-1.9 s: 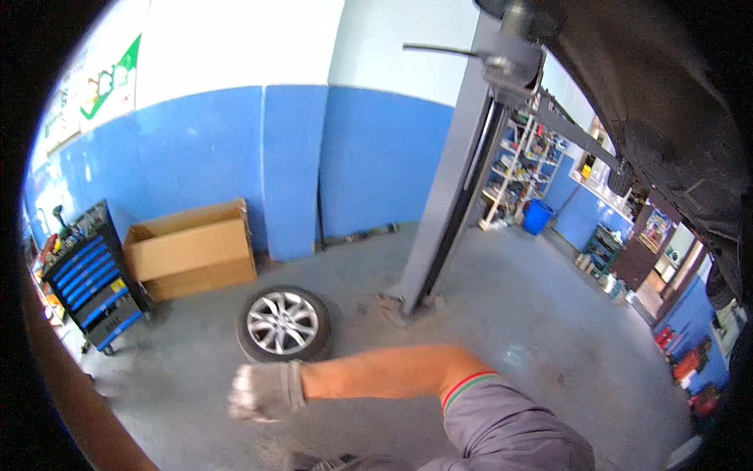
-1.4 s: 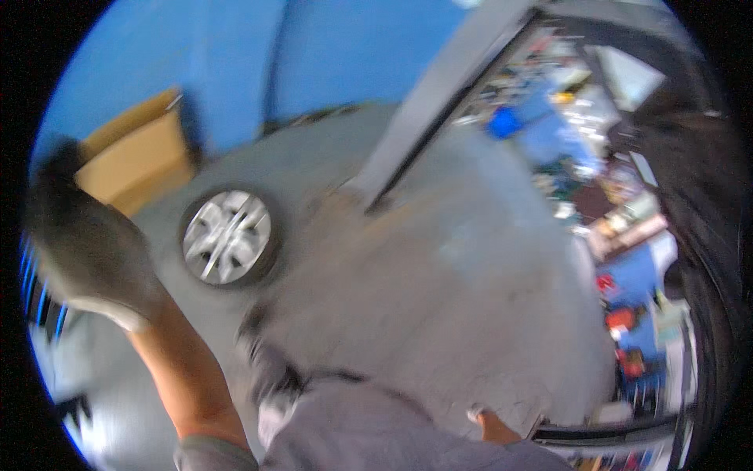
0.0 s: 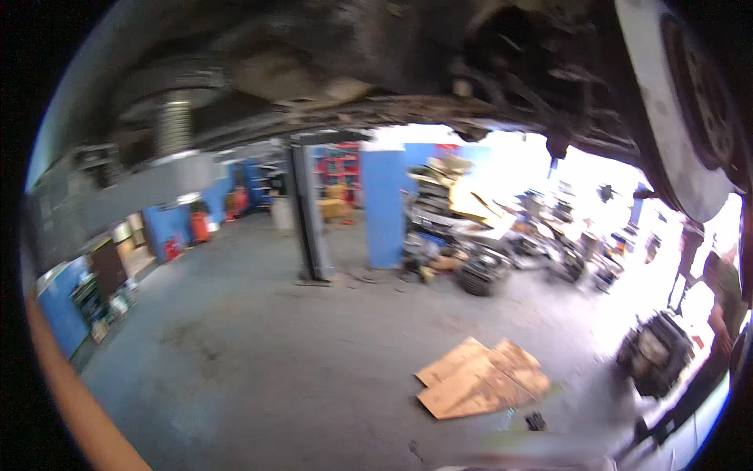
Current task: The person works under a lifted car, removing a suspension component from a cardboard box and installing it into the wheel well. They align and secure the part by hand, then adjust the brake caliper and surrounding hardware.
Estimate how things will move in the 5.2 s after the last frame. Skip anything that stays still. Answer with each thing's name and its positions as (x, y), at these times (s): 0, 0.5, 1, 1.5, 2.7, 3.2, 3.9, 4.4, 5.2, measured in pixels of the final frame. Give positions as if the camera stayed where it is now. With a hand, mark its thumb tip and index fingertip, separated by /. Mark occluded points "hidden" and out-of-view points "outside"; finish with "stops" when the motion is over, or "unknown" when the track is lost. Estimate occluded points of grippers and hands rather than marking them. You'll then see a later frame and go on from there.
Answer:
steering knuckle with brake disc and caliper: (682, 106) (682, 106) (682, 106) (682, 106) (694, 120) (678, 126) hidden hidden hidden
right hand: (454, 440)/(454, 438) (440, 413)/(431, 404) (500, 391)/(501, 387) (503, 436)/(504, 438) (533, 386)/(539, 395) (592, 247)/(606, 226) (652, 45)/(668, 36) (670, 70)/(673, 47) (638, 42)/(640, 24)

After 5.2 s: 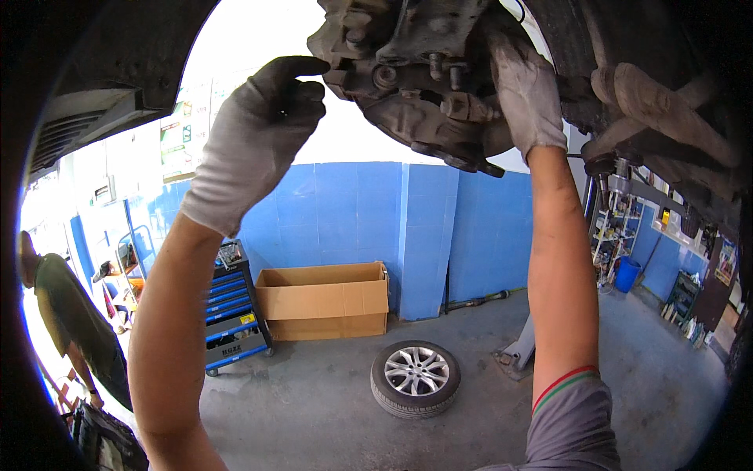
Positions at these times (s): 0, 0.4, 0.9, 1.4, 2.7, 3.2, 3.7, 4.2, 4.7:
steering knuckle with brake disc and caliper: (441, 94) (437, 95) (434, 95) (436, 91) (428, 98) (423, 93) (439, 96) (444, 80) (444, 80)
left hand: (315, 108)/(322, 71) (331, 22)/(344, 4) (386, 13)/outside outside (367, 17)/outside (396, 71)/(401, 52) (374, 101)/(379, 61) (433, 452)/(435, 449) (485, 387)/(485, 389)
right hand: (503, 61)/(490, 36) (492, 71)/(463, 44) (463, 47)/(449, 39) (495, 21)/(478, 4) (427, 71)/(432, 68) (436, 65)/(429, 71) (507, 106)/(496, 82) (425, 452)/(420, 456) (475, 406)/(473, 404)

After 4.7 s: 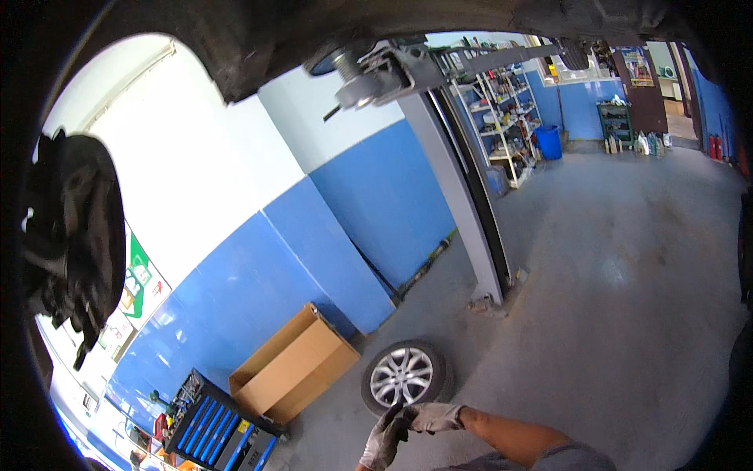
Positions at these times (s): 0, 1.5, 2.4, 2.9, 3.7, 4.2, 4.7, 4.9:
steering knuckle with brake disc and caliper: (71, 235) (71, 235) (85, 263) (83, 264) (79, 267) stops
left hand: (396, 416)/(406, 411) (363, 438)/(365, 437) (34, 280)/(34, 259) unknown
right hand: (410, 430)/(410, 427) (385, 240)/(377, 229) (137, 305)/(123, 291) unknown

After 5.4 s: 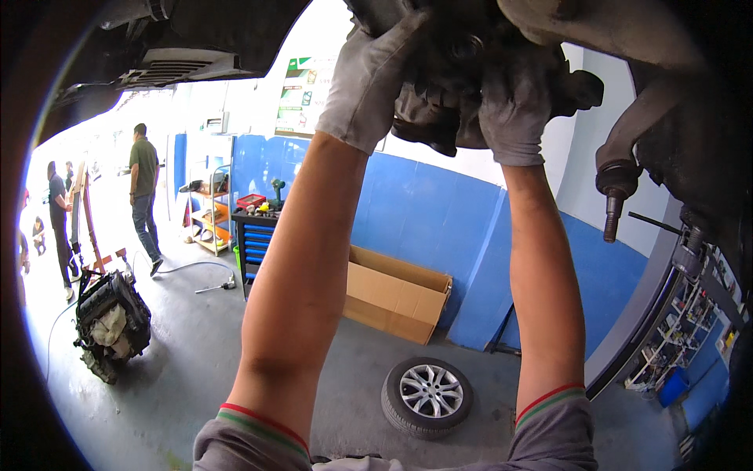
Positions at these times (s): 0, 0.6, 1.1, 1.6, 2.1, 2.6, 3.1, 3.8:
steering knuckle with brake disc and caliper: (456, 82) (492, 95) (490, 92) (480, 86) (481, 93) (486, 97) (490, 96) (492, 102)
lower control arm with two studs: (379, 14) (397, 19) outside (388, 3) (396, 8) (399, 9) (401, 8) (423, 27)
left hand: (421, 13)/(425, 17) (434, 17)/(431, 18) (441, 19)/(443, 15) (431, 24)/(434, 15) (431, 17)/(432, 18) (431, 21)/(425, 21) (433, 19)/(432, 14) (426, 56)/(424, 24)
right hand: (473, 78)/(478, 50) (553, 112)/(570, 104) (621, 136)/(619, 113) (553, 92)/(586, 96) (558, 99)/(589, 97) (566, 142)/(584, 129) (454, 161)/(472, 148) (495, 179)/(510, 150)

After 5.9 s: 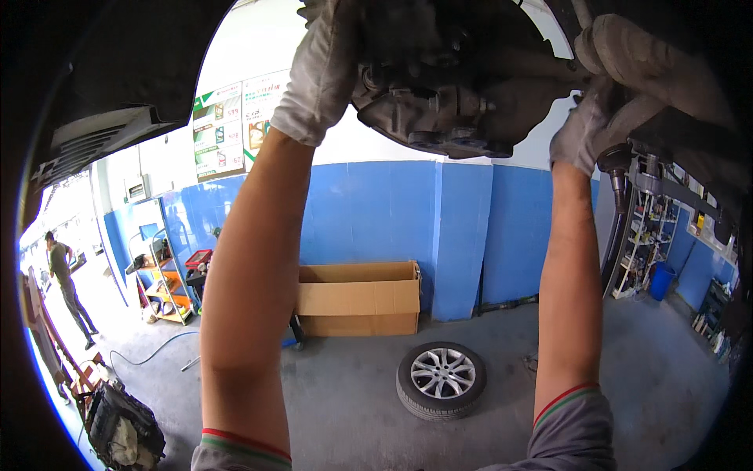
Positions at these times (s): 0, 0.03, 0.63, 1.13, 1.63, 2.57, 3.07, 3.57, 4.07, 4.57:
steering knuckle with brake disc and caliper: (447, 85) (447, 85) (420, 76) (426, 76) (412, 74) (452, 84) (447, 82) (364, 57) (385, 95) (408, 93)
lower control arm with two studs: (400, 26) (400, 26) (391, 31) (399, 30) (393, 34) (409, 35) (444, 17) outside (415, 38) (406, 37)
left hand: outside outside outside (351, 19)/outside (366, 46)/(364, 13) (394, 58)/(405, 41) (403, 40)/(416, 8) (400, 48)/(396, 30) (330, 21)/outside (362, 25)/outside
right hand: (586, 99)/(593, 73) (590, 92)/(598, 68) (552, 67)/(560, 57) (541, 63)/(552, 63) (528, 57)/(536, 60) (537, 97)/(545, 87) (478, 9)/(475, 15) outside outside outside

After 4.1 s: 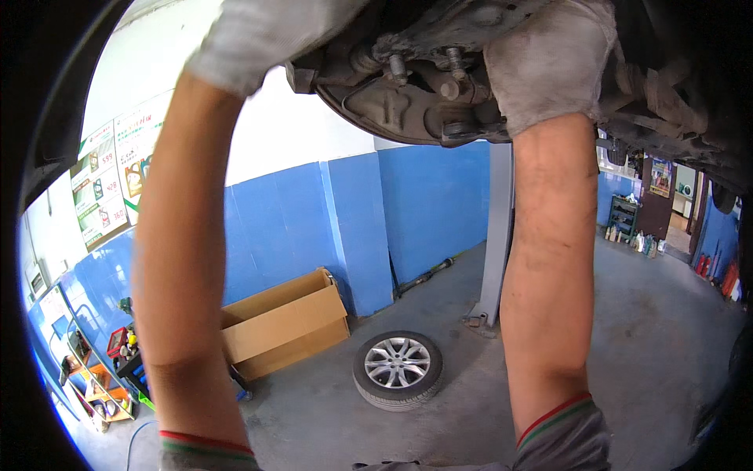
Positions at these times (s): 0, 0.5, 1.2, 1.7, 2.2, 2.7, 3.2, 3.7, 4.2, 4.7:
steering knuckle with brake disc and caliper: (412, 77) (398, 78) (405, 71) (416, 76) (412, 74) (381, 72) (342, 68) (336, 68) (343, 69) (332, 65)
lower control arm with two studs: (476, 21) (477, 19) (477, 6) (451, 10) (451, 10) (451, 10) (451, 10) (451, 10) outside outside
left hand: outside outside outside outside (248, 38)/(298, 20) (231, 27)/(260, 3) outside (297, 103)/(277, 57) (301, 67)/(252, 51) (294, 62)/(241, 54)
right hand: outside outside outside (546, 69)/(540, 38) (543, 60)/(553, 48) (511, 49)/(527, 42) (454, 40)/(468, 38) (459, 29)/(468, 44) (489, 28)/(482, 24) outside

